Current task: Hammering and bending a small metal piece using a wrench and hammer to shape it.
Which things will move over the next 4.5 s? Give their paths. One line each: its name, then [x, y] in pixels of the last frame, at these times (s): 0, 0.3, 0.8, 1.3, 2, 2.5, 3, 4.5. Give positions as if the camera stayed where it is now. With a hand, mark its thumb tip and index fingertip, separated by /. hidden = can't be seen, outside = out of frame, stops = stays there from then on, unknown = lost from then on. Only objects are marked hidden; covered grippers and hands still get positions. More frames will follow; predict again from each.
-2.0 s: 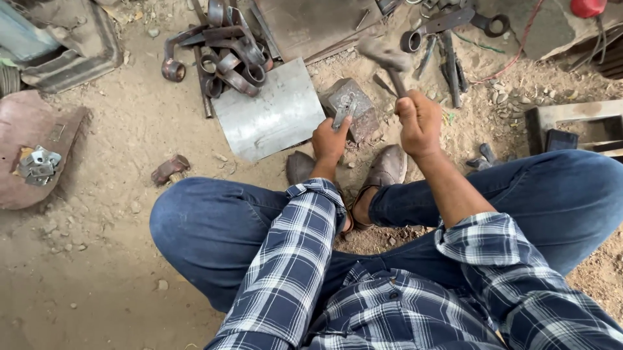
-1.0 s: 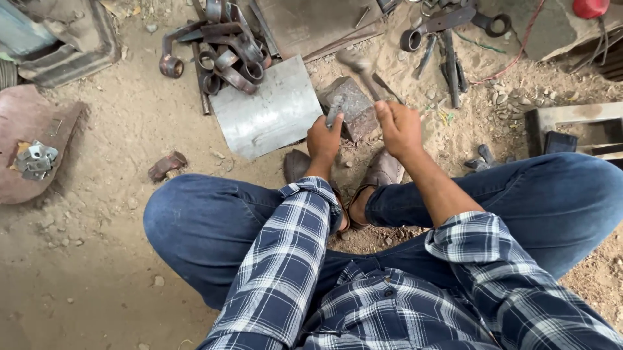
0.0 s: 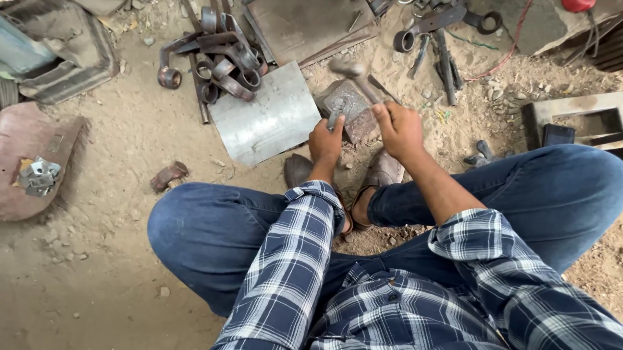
ball-peen hammer: [362, 85] [369, 104] [374, 96] [367, 107] [365, 104] [384, 78] [417, 62] [370, 101]
bent metal bracket with ring end: [336, 113] [334, 113] [333, 114] [335, 115] [336, 115] [337, 115] [337, 115] [331, 90]
left hand: [343, 116]/[333, 127] [342, 115]/[329, 121] [341, 115]/[331, 124] [342, 116]/[331, 124] [346, 118]/[334, 129] [346, 117]/[327, 122] [346, 117]/[327, 122] [336, 91]/[335, 105]
right hand: [372, 107]/[383, 123] [373, 121]/[387, 137] [377, 120]/[387, 135] [377, 122]/[387, 136] [376, 122]/[385, 137] [395, 99]/[390, 121] [411, 91]/[399, 113] [380, 118]/[388, 140]

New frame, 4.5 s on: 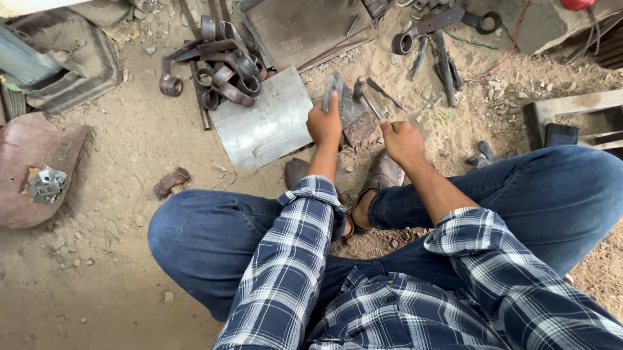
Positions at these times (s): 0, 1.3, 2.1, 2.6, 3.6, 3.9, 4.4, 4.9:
ball-peen hammer: [371, 102] [386, 76] [383, 76] [380, 79] [368, 106] [384, 93] [372, 100] [365, 107]
bent metal bracket with ring end: [332, 92] [346, 69] [345, 97] [340, 100] [337, 102] stops
left hand: [336, 93]/[336, 107] [346, 74]/[355, 75] [356, 110]/[353, 110] [339, 118]/[328, 105] [346, 117]/[322, 97] [345, 118]/[324, 99] stops
right hand: [381, 119]/[390, 141] [391, 103]/[392, 122] [390, 103]/[391, 123] [387, 105]/[388, 124] [376, 124]/[384, 145] [384, 115]/[387, 134] [380, 119]/[384, 140] [376, 125]/[384, 144]

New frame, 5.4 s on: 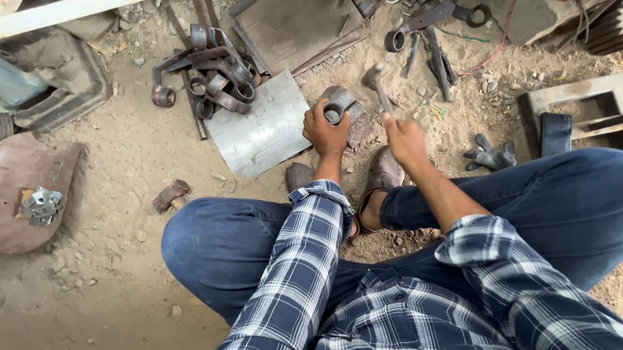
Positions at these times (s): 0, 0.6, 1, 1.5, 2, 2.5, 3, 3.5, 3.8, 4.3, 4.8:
ball-peen hammer: [381, 93] [379, 100] [390, 84] [420, 75] [428, 55] [417, 70] [401, 87] [385, 92] [382, 92] [424, 65] [408, 57]
left hand: [348, 115]/[327, 100] [348, 119]/[327, 99] [352, 118]/[333, 99] [353, 112]/[336, 94] [351, 113]/[333, 94] [352, 111]/[335, 93] [351, 118]/[332, 96] [348, 122]/[336, 94] [346, 122]/[336, 94] [334, 113]/[331, 95] [337, 116]/[333, 97]
right hand: [385, 116]/[393, 137] [389, 121]/[393, 141] [393, 111]/[389, 133] [416, 107]/[405, 129] [419, 93]/[407, 113] [414, 101]/[405, 117] [398, 113]/[398, 132] [389, 118]/[390, 137] [388, 118]/[393, 136] [422, 99]/[410, 110] [407, 93]/[399, 111]

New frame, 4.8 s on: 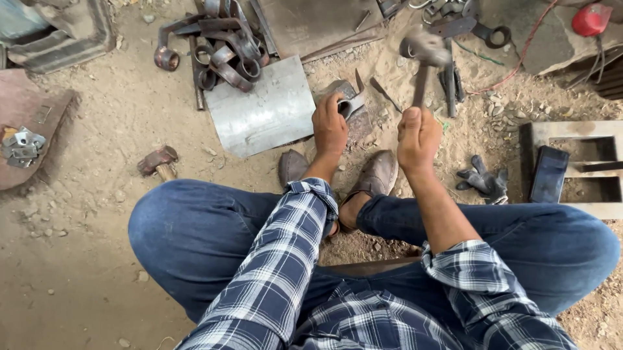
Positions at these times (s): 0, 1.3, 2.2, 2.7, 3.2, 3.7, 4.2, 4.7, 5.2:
ball-peen hammer: [422, 72] [396, 94] [369, 93] [368, 87] [373, 110] [368, 107] [356, 106] [361, 104] [378, 85]
bent metal bracket with ring end: [355, 101] [338, 96] [340, 106] [341, 107] [343, 106] [342, 105] [343, 98] [338, 95] [348, 107]
left hand: [339, 115]/[339, 95] [313, 101]/[315, 93] [337, 117]/[326, 115] [337, 119]/[328, 117] [335, 118]/[325, 118] [339, 119]/[327, 120] [340, 114]/[327, 115] [338, 111]/[328, 114] [347, 125]/[324, 116]
right hand: [414, 109]/[402, 125] [392, 122]/[392, 143] [378, 123]/[380, 142] [380, 119]/[380, 136] [379, 137]/[388, 152] [379, 134]/[383, 149] [367, 129]/[372, 142] [371, 129]/[376, 143] [388, 116]/[388, 135]

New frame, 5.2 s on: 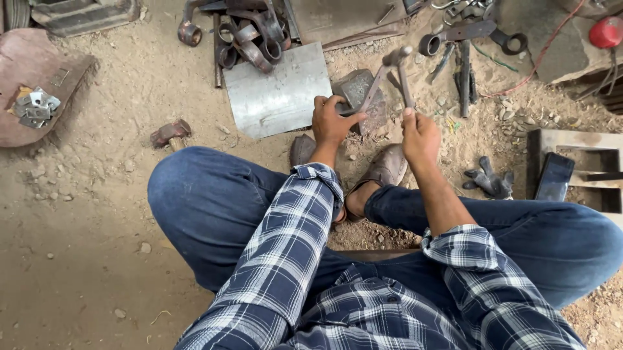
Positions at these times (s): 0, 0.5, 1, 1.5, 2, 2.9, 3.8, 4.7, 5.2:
ball-peen hammer: [402, 78] [395, 98] [393, 96] [379, 106] [419, 51] [393, 101] [457, 95] [418, 71] [402, 85]
left hand: [365, 116]/[343, 104] [366, 119]/[347, 113] [365, 120]/[348, 114] [371, 115]/[352, 103] [371, 109]/[355, 103] [365, 120]/[348, 130] [363, 121]/[346, 132] [364, 129]/[345, 141] [356, 130]/[343, 130]
right hand: [408, 110]/[406, 130] [405, 119]/[403, 132] [402, 120]/[405, 133] [389, 131]/[397, 145] [416, 101]/[407, 115] [399, 126]/[404, 145] [445, 119]/[428, 120] [409, 110]/[417, 123] [405, 120]/[412, 129]

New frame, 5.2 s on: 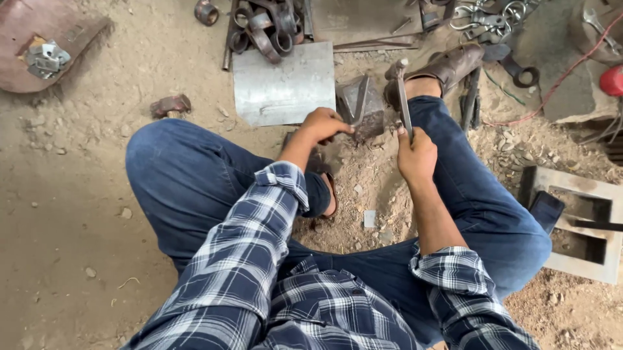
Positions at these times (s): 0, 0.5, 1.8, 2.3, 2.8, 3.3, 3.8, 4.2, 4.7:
ball-peen hammer: [402, 92] [386, 108] [422, 84] [419, 89] [391, 105] [412, 99] [411, 107] [558, 83] [394, 110]
bent metal bracket with ring end: [359, 105] [360, 93] [364, 91] [362, 89] [359, 86] [358, 103] [363, 106] [358, 108] [359, 110]
left hand: [351, 130]/[338, 128] [361, 115]/[341, 91] [357, 118]/[346, 100] [356, 116]/[342, 99] [353, 113]/[337, 94] [348, 131]/[340, 114] stops
right hand: [400, 128]/[405, 139] [390, 136]/[396, 136] [413, 118]/[405, 134] [410, 119]/[407, 128] [394, 133]/[399, 142] [422, 136]/[414, 150] [415, 130]/[413, 151] [492, 122]/[471, 124] [400, 140]/[410, 151]

